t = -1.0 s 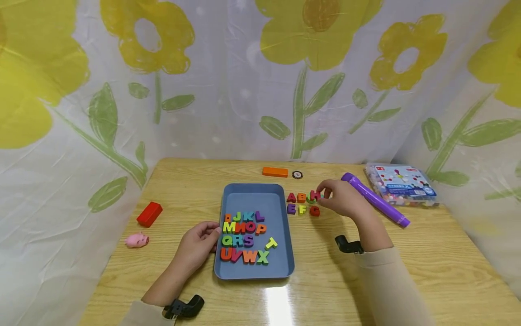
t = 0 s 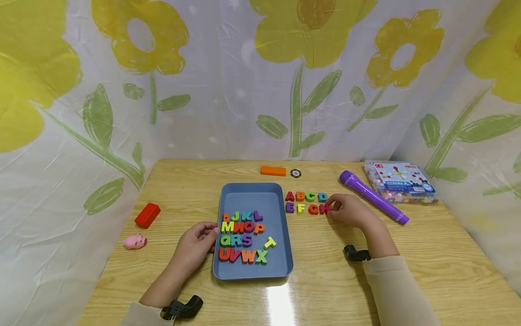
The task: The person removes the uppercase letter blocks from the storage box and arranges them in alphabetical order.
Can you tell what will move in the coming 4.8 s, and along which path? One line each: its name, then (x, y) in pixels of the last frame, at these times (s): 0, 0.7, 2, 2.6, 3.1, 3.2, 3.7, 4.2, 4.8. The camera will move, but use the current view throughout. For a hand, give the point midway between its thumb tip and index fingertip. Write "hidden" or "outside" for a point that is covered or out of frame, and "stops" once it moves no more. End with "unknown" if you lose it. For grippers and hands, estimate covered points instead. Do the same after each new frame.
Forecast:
orange letter I: (225, 217) (225, 217) (226, 215) (228, 208) (285, 194) (291, 202) (291, 218) stops
right hand: (320, 210) (308, 195) (220, 210) (224, 210) (279, 197) (286, 204) (287, 218) (286, 220) (263, 199)

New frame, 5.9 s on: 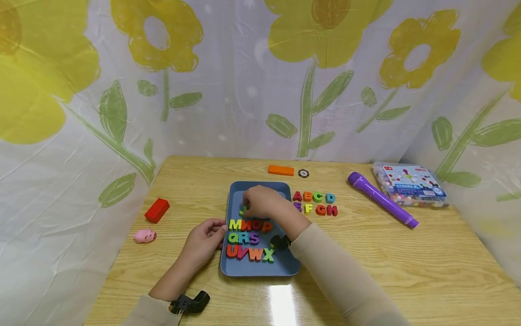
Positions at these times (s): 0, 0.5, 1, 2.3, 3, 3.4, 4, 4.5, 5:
green letter J: (243, 211) (242, 209) (247, 204) (309, 220) stops
teal letter K: (255, 214) (255, 214) (255, 214) (255, 214) (255, 214) (255, 214) (254, 213) (254, 211) (294, 193)
right hand: (238, 211) (234, 212) (240, 207) (301, 223) (300, 201) (265, 193) (250, 213) (252, 211) (289, 196)

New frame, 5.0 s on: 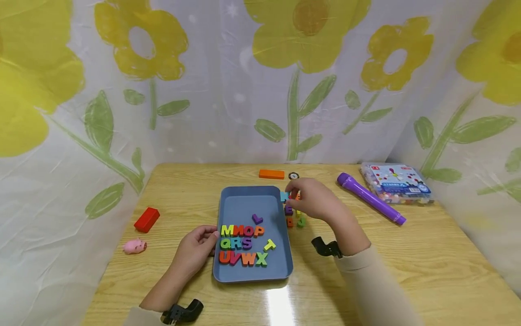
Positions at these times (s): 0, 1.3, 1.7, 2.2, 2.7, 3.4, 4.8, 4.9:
teal letter K: (284, 196) (314, 223) stops
purple letter L: (257, 219) (257, 219) (257, 219) (257, 219) (257, 219) (253, 220) (327, 224) (327, 224)
right hand: (280, 199) (309, 223) (307, 221) (270, 198) (255, 207) (250, 223) (324, 226) (324, 227)

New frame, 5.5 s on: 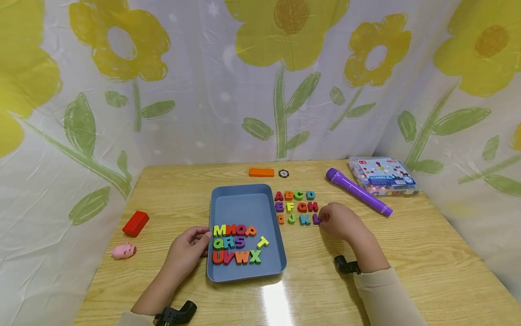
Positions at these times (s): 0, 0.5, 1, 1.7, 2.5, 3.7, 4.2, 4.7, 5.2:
yellow letter M: (220, 230) (220, 230) (220, 230) (219, 230) (289, 217) (284, 231) stops
red-orange letter N: (231, 230) (231, 230) (231, 230) (231, 230) (231, 230) (231, 230) (231, 230) (229, 228) (236, 211)
right hand: (314, 222) (302, 213) (221, 222) (217, 230) (283, 218) (279, 230) (242, 208) (227, 229) (235, 214)

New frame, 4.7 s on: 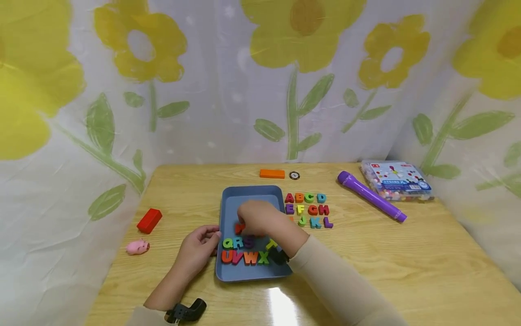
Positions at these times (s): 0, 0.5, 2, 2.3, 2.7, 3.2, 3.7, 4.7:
red-orange letter N: (239, 228) (247, 211) (306, 234) stops
red letter O: (252, 230) (252, 230) (252, 230) (252, 230) (252, 230) (252, 230) (254, 223) (320, 231)
right hand: (237, 229) (246, 214) (302, 234) (301, 226) (266, 210) (245, 228) (251, 225) (314, 231)

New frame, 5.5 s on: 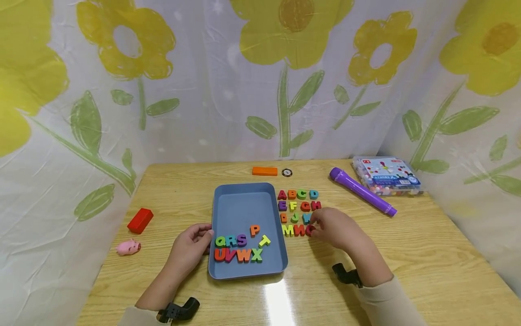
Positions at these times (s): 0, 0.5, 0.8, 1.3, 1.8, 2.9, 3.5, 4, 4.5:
orange letter P: (255, 230) (255, 230) (255, 230) (253, 232) (253, 231) (324, 230) stops
right hand: (303, 228) (262, 208) (248, 216) (250, 230) (251, 229) (318, 230) (315, 225) (242, 215) (216, 239)

